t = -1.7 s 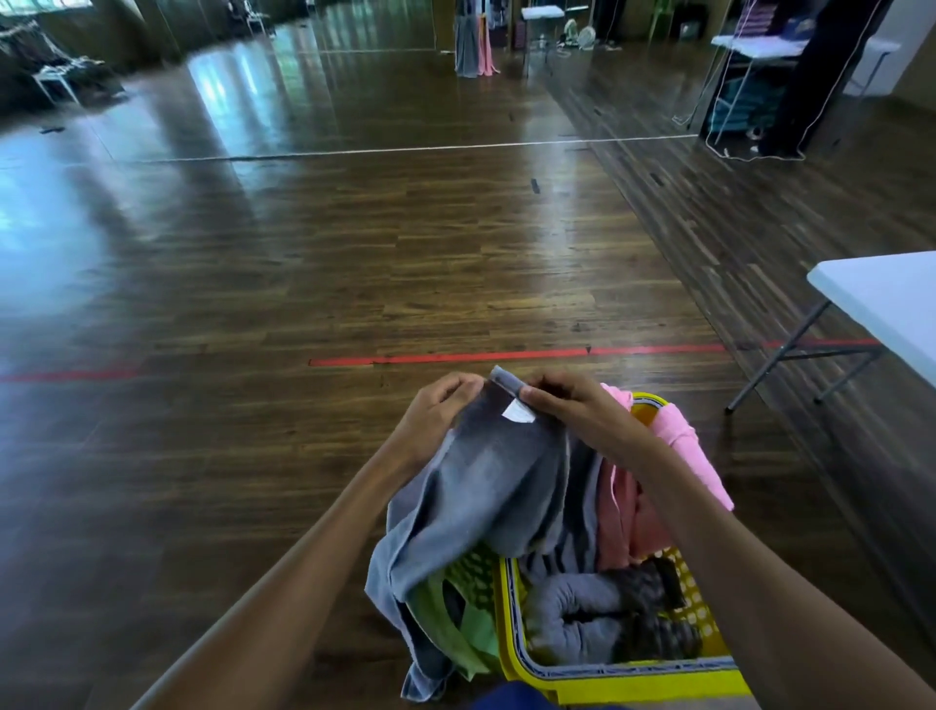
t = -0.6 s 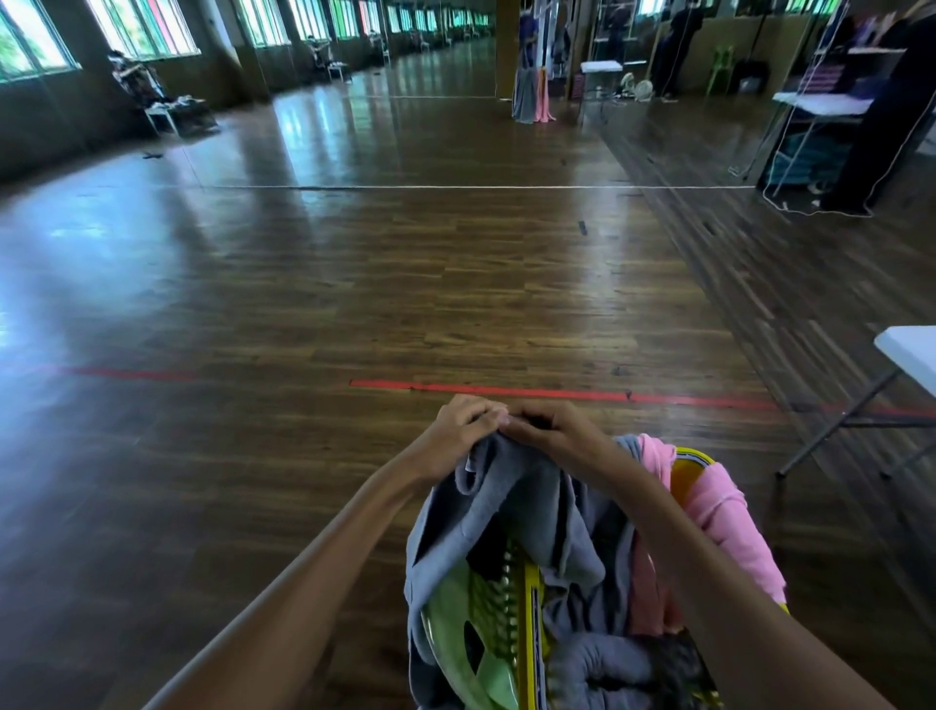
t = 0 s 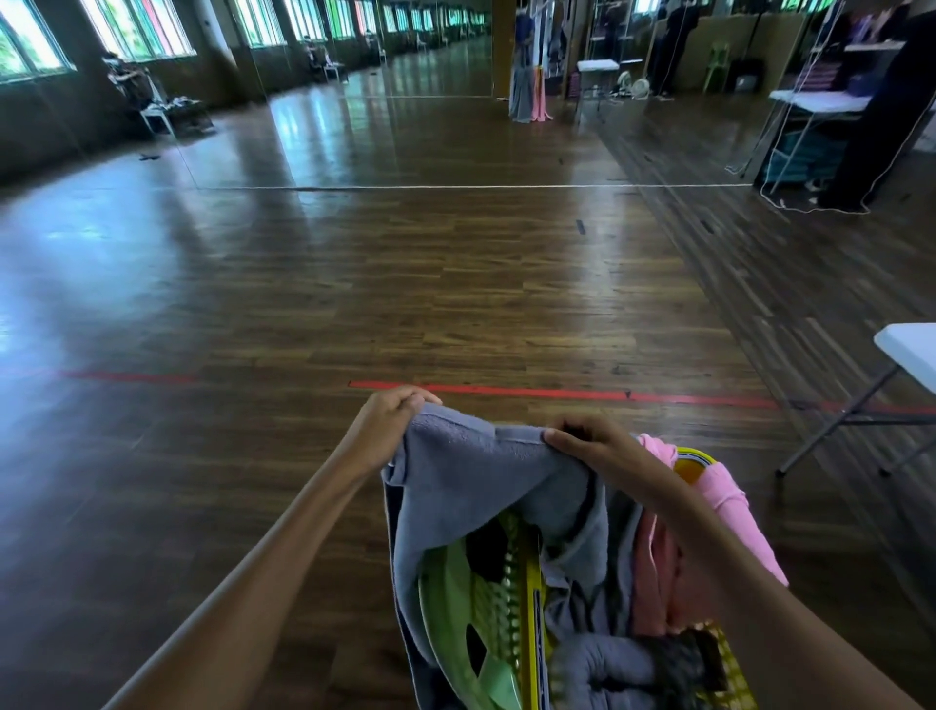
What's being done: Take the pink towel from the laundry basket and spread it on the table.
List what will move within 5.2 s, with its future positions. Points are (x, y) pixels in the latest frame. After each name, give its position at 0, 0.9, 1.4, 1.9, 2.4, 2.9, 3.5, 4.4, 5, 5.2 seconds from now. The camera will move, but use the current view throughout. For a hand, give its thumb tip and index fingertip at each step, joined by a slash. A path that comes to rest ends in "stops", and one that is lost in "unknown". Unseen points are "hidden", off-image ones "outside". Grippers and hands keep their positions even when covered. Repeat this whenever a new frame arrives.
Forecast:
grey towel: (461, 486) (481, 454) (464, 484) (467, 456) (454, 459) (331, 570) outside outside outside outside
left hand: (418, 397)/(441, 404) (446, 412)/(456, 393) (496, 413)/(501, 420) (441, 402)/(463, 405) (458, 404)/(457, 422) (246, 438)/(255, 454) outside outside outside outside
right hand: (540, 427)/(556, 451) (550, 428)/(550, 440) (504, 417)/(509, 429) (544, 420)/(534, 424) (493, 424)/(507, 433) (360, 422)/(368, 443) (527, 672)/(530, 697) outside outside outside

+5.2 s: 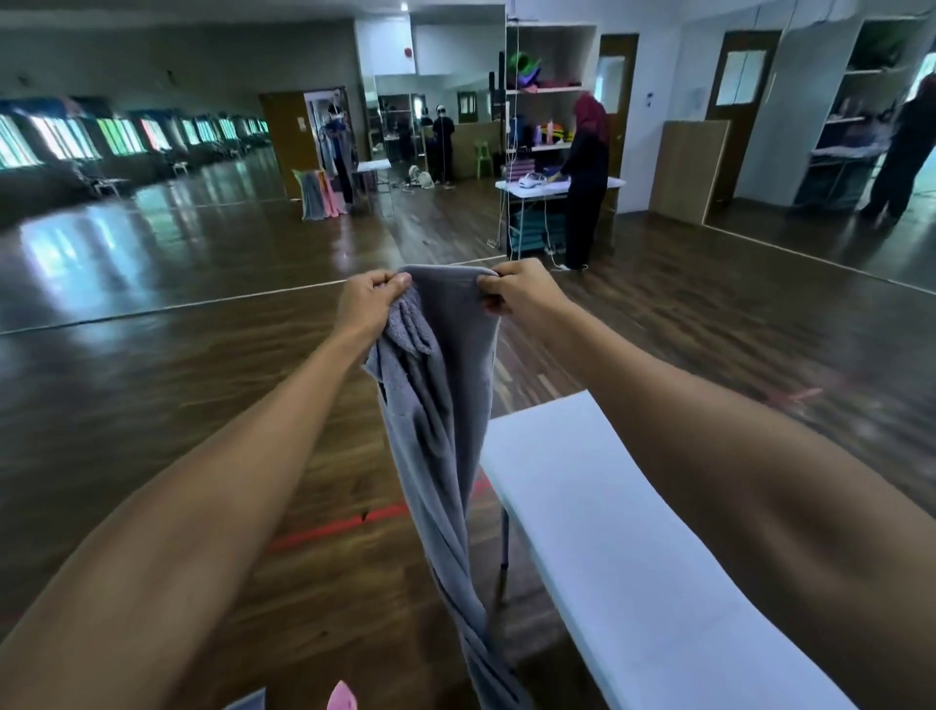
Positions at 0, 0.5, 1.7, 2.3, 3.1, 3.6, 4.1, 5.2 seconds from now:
grey towel: (436, 447) (450, 353) (604, 412) (615, 447) (615, 462) (758, 605) outside outside
left hand: (408, 277)/(411, 290) (429, 244)/(429, 248) (498, 463)/(503, 468) (565, 542)/(558, 536) (611, 540)/(571, 513) outside outside outside
right hand: (478, 283)/(479, 295) (488, 231)/(487, 237) (810, 464)/(801, 466) (788, 516)/(812, 530) (707, 510)/(712, 486) outside outside outside

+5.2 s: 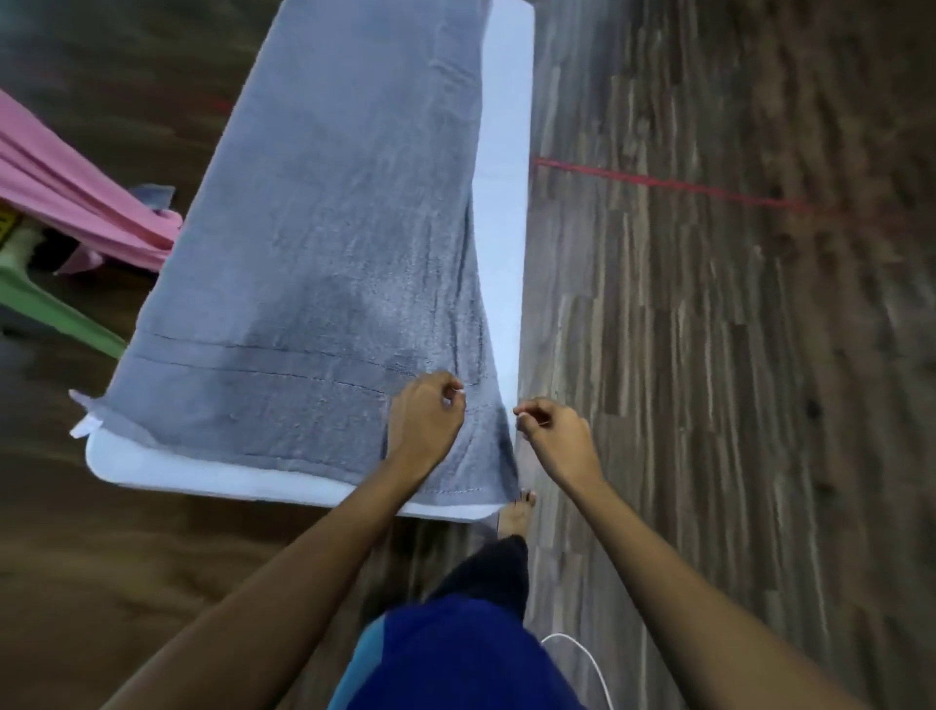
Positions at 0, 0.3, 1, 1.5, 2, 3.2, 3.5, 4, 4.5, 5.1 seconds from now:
grey towel: (351, 190) (351, 190) (402, 166) (404, 182) (409, 166) (425, 129) (429, 116) (438, 118) (453, 104) (451, 64)
left hand: (457, 391)/(460, 389) (476, 417)/(483, 419) (524, 469)/(509, 451) (487, 446)/(488, 444) (476, 430)/(484, 440) (534, 411)/(529, 402) (549, 354)/(527, 357) (562, 267)/(559, 257) (573, 196)/(550, 181) (569, 183)/(561, 182)
right hand: (524, 416)/(516, 413) (531, 397)/(520, 399) (527, 383)/(511, 394) (494, 424)/(481, 420) (474, 419)/(465, 413) (529, 304)/(522, 305) (543, 251)/(541, 251) (549, 213)/(543, 215) (568, 168)/(565, 167) (535, 92)/(531, 99)

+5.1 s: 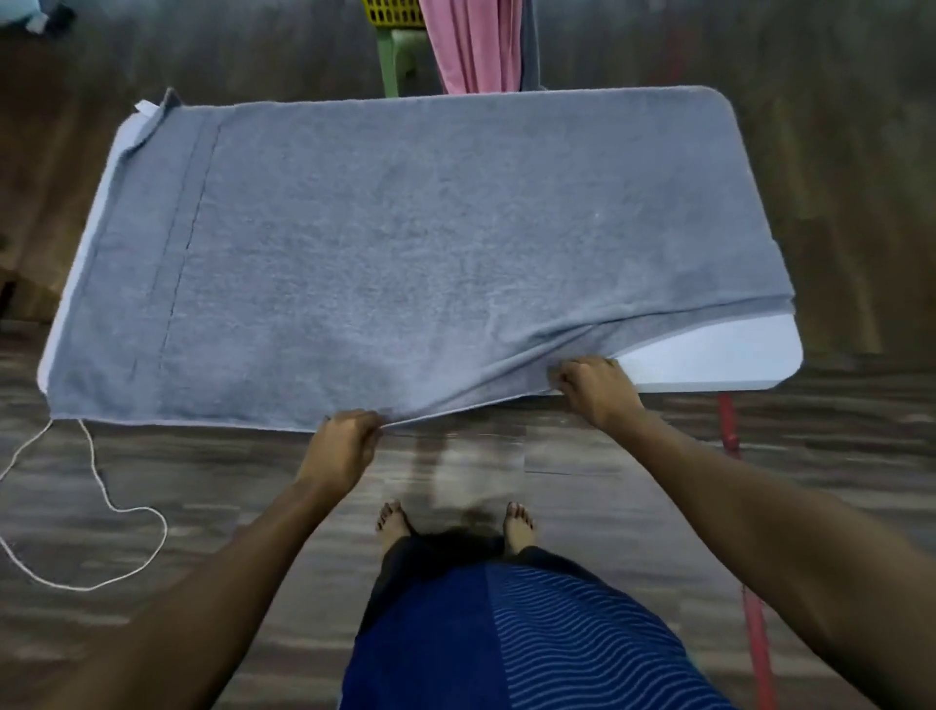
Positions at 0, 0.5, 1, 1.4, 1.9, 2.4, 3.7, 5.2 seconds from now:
grey towel: (461, 242) (465, 237) (434, 252) (456, 261) (476, 275) (537, 276) (496, 277) (496, 277)
left hand: (374, 432)/(384, 423) (379, 426)/(389, 412) (494, 435)/(496, 403) (579, 416)/(581, 422) (577, 428)/(581, 424) (706, 419)/(708, 421) (329, 436)/(336, 434) outside
right hand: (561, 383)/(557, 382) (573, 385)/(560, 362) (599, 419)/(598, 412) (621, 417)/(622, 413) (709, 400)/(709, 401) (745, 413)/(735, 401) (424, 376)/(416, 378) outside

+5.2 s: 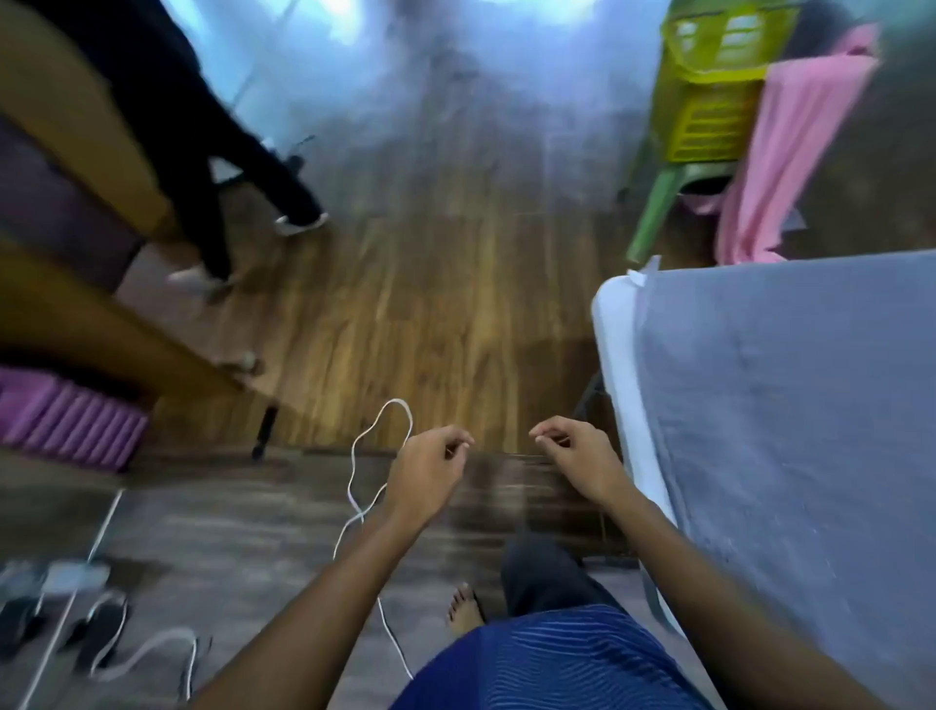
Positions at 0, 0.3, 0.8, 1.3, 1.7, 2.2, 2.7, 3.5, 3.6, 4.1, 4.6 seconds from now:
grey towel: (826, 439) (826, 439) (826, 439) outside outside outside outside outside outside outside outside
left hand: (463, 448)/(473, 447) (536, 369)/(546, 372) (621, 309)/(647, 310) (615, 292)/(638, 297) (609, 282)/(618, 287) (607, 296)/(616, 297) (628, 282)/(625, 290) (609, 295)/(626, 294) (611, 293)/(626, 294) (632, 287)/(620, 288) (627, 294)/(643, 299)
right hand: (539, 439)/(531, 439) (597, 396)/(591, 393) (658, 421)/(663, 414) (647, 491)/(671, 476) (652, 472)/(660, 467) (652, 553)/(673, 548) (725, 579)/(726, 571) (689, 589)/(711, 586) (683, 592)/(709, 586) (713, 591)/(716, 583) (690, 577)/(718, 567)

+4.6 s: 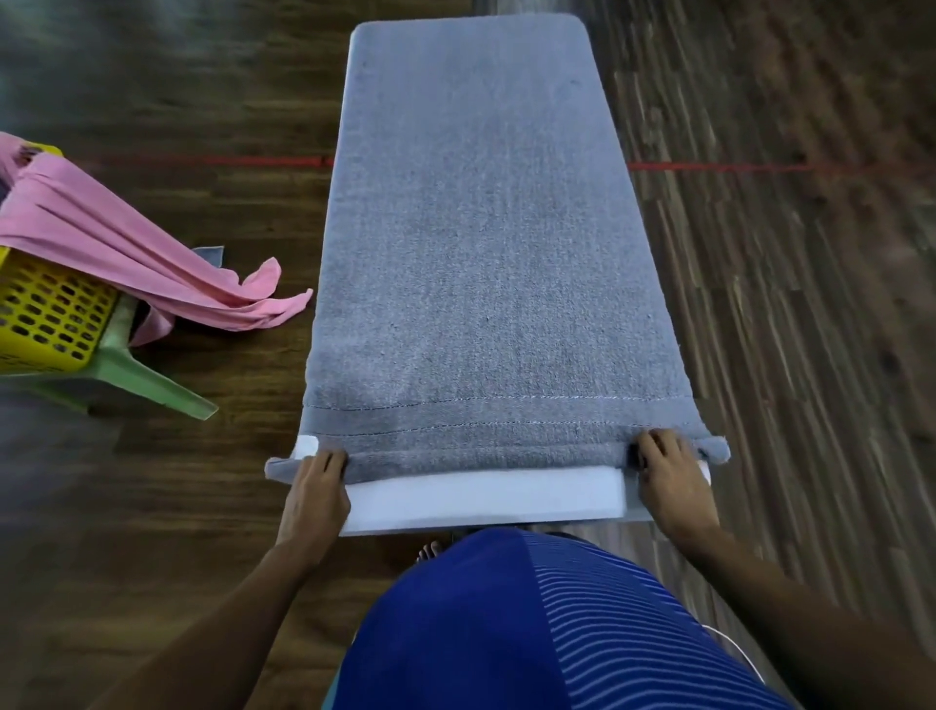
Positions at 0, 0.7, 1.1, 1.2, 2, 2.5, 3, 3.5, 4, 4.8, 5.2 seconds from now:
left hand: (331, 489)/(344, 471) (334, 461)/(338, 466) (333, 463)/(342, 450) (335, 477)/(344, 447) (334, 452)/(340, 444) (336, 449)/(335, 465) (342, 467)/(349, 441) (339, 436)/(336, 433) (341, 451)/(346, 440) (343, 442)/(346, 438) (340, 419)/(339, 408)
right hand: (654, 481)/(643, 455) (647, 447)/(647, 449) (672, 456)/(664, 439) (670, 474)/(658, 445) (657, 441)/(652, 428) (644, 430)/(640, 423) (647, 462)/(637, 430) (643, 431)/(647, 419) (635, 438)/(632, 424) (631, 446)/(625, 426) (631, 416)/(631, 403)

